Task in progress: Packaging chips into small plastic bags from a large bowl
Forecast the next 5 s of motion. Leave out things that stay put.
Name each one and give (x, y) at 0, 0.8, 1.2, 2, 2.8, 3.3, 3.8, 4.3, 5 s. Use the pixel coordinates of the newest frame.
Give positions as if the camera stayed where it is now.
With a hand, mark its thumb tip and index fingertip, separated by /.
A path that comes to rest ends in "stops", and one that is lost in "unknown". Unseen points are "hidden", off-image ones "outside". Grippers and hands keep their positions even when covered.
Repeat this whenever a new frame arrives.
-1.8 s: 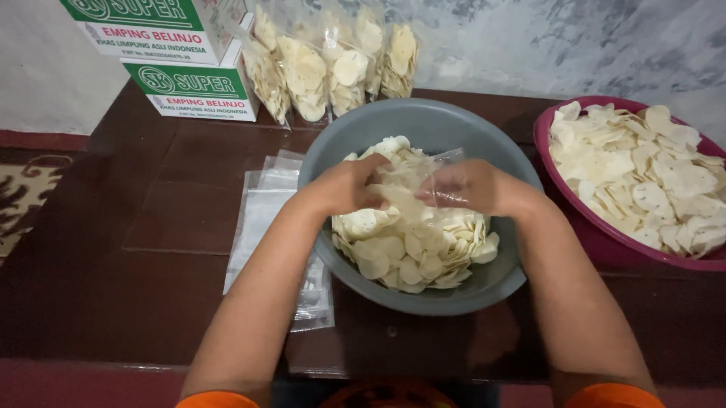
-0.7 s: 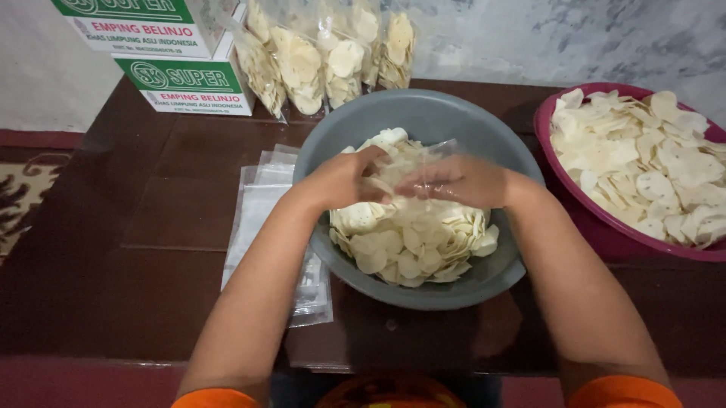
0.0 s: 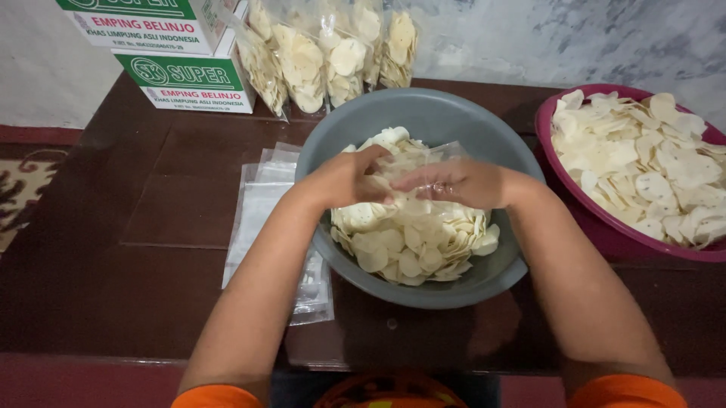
clear plastic bag of chips: (408, 177) (406, 176) (406, 173) (420, 161) (417, 165) (417, 169) (418, 180) stops
left hand: (386, 201)/(387, 159) (386, 201)/(392, 161) (389, 199)/(387, 160) (380, 208)/(391, 125) (385, 196)/(390, 139) (398, 186)/(390, 153) (391, 197)/(386, 173) (389, 205)/(382, 174) (386, 206)/(380, 189)
right hand: (431, 193)/(405, 185) (420, 198)/(383, 169) (429, 191)/(414, 180) (452, 140)/(426, 143) (451, 178)/(428, 143) (460, 182)/(435, 158) (448, 194)/(420, 176) (442, 186)/(413, 171) (448, 197)/(424, 184)

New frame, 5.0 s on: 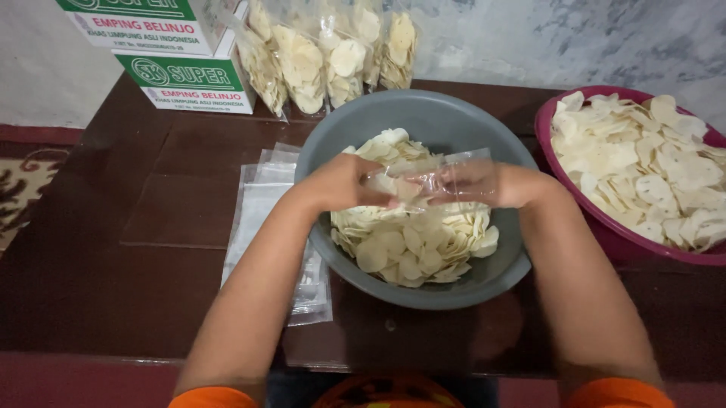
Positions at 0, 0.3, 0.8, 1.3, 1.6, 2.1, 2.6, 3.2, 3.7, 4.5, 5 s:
clear plastic bag of chips: (417, 181) (418, 174) (416, 178) (416, 176) (410, 165) (415, 162) (412, 156) (416, 161) (412, 159) (403, 145) (405, 142)
small handful of pale chips: hidden hidden hidden hidden hidden hidden hidden (464, 161) (478, 121) hidden hidden
left hand: (388, 204)/(383, 188) (392, 201)/(388, 178) (391, 205)/(384, 182) (396, 205)/(391, 178) (394, 189)/(383, 169) (386, 185)/(375, 165) (386, 180)/(372, 157) (386, 185)/(379, 159) (383, 179)/(377, 155) (371, 154)/(372, 135) (373, 155)/(374, 137)
right hand: (451, 197)/(427, 183) (454, 180)/(434, 168) (442, 188)/(411, 174) (436, 184)/(409, 173) (461, 159)/(448, 148) (444, 185)/(450, 185) (453, 212)/(448, 194) (469, 159)/(463, 153) (491, 114)/(492, 97) (460, 189)/(452, 181) (430, 206)/(422, 169)

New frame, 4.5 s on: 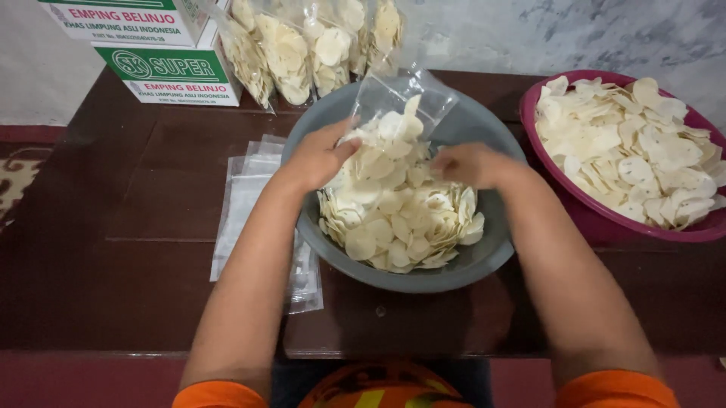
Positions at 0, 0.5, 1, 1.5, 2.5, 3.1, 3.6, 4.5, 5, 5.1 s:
clear plastic bag of chips: (389, 134) (390, 131) (392, 132) (404, 143) (408, 139) (410, 140) (405, 148) (399, 150) stops
small handful of pale chips: hidden hidden hidden (476, 110) (422, 151) hidden hidden hidden hidden hidden
small handful of pale chips: hidden hidden hidden hidden hidden hidden hidden (456, 123) (446, 119) (438, 132)
left hand: (357, 144)/(358, 124) (359, 145)/(360, 126) (362, 146)/(361, 130) (368, 162)/(369, 136) (366, 163)/(374, 134) (360, 165)/(370, 136) (367, 163)/(373, 141) (368, 160)/(369, 151) stops
right hand: (448, 176)/(440, 169) (418, 195)/(410, 159) (427, 194)/(422, 169) (464, 107)/(479, 87) (500, 74)/(481, 83) (414, 182)/(420, 178) (406, 205)/(405, 178) (446, 123)/(455, 103) (440, 121)/(445, 103) (444, 110)/(440, 105)

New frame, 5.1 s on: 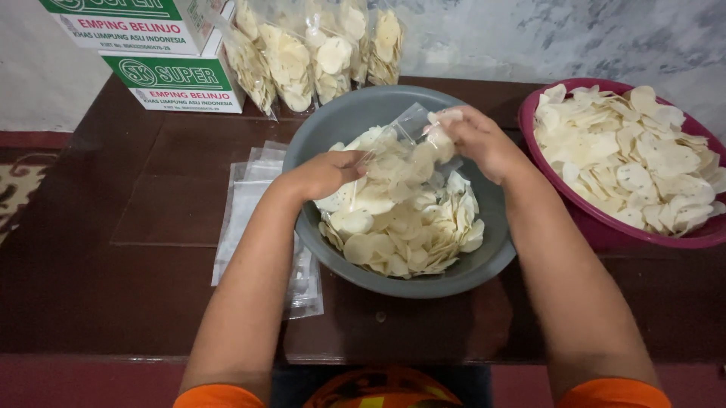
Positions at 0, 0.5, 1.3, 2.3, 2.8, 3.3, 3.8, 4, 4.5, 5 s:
clear plastic bag of chips: (395, 159) (403, 144) (402, 148) (399, 143) (405, 156) (398, 166) (402, 169) (403, 170) (403, 177) (402, 178)
small handful of pale chips: hidden hidden hidden (439, 154) (459, 113) (435, 142) (425, 151) hidden hidden hidden
left hand: (364, 172)/(370, 159) (360, 162)/(366, 140) (358, 169)/(371, 144) (367, 165)/(363, 145) (368, 177)/(367, 169) (370, 182)/(369, 170) (375, 198)/(373, 158) (377, 203)/(374, 157) (376, 200)/(378, 154) (382, 212)/(364, 153)
right hand: (441, 120)/(438, 115) (506, 83)/(488, 93) (394, 203)/(411, 176) (436, 163)/(441, 152) (457, 119)/(463, 109) (437, 157)/(431, 145) (443, 151)/(427, 151) (442, 154)/(427, 149) (430, 191)/(413, 176) (426, 162)/(412, 156)

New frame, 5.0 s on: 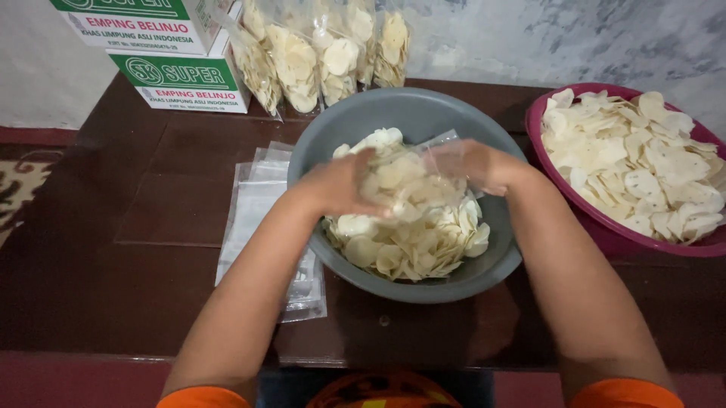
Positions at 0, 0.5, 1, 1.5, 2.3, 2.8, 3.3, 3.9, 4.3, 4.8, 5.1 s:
left hand: (390, 213)/(373, 153) (396, 214)/(383, 167) (393, 211)/(383, 171) (393, 210)/(383, 163) (393, 199)/(377, 164) (391, 210)/(379, 169) (388, 209)/(375, 181) (394, 206)/(387, 184) stops
right hand: (435, 164)/(422, 157) (424, 180)/(423, 176) (425, 185)/(418, 185) (422, 182)/(413, 170) (466, 131)/(448, 121) (460, 115)/(428, 143) (442, 151)/(430, 162) (442, 151)/(431, 152) (429, 187)/(406, 179) (428, 173)/(415, 173) (433, 165)/(422, 164)

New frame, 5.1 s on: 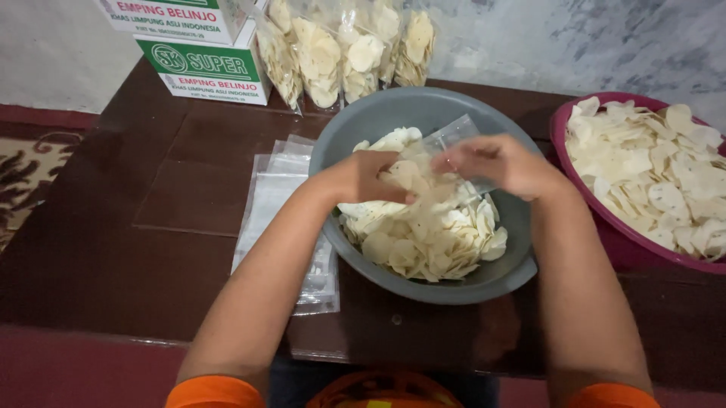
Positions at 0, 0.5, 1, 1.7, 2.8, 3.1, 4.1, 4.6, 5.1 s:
right hand: (451, 162)/(439, 160) (474, 153)/(452, 148) (465, 159)/(448, 147) (453, 171)/(439, 161) (446, 171)/(433, 160) (457, 156)/(445, 147) (458, 164)/(441, 154) (453, 167)/(441, 155) (453, 169)/(439, 158)

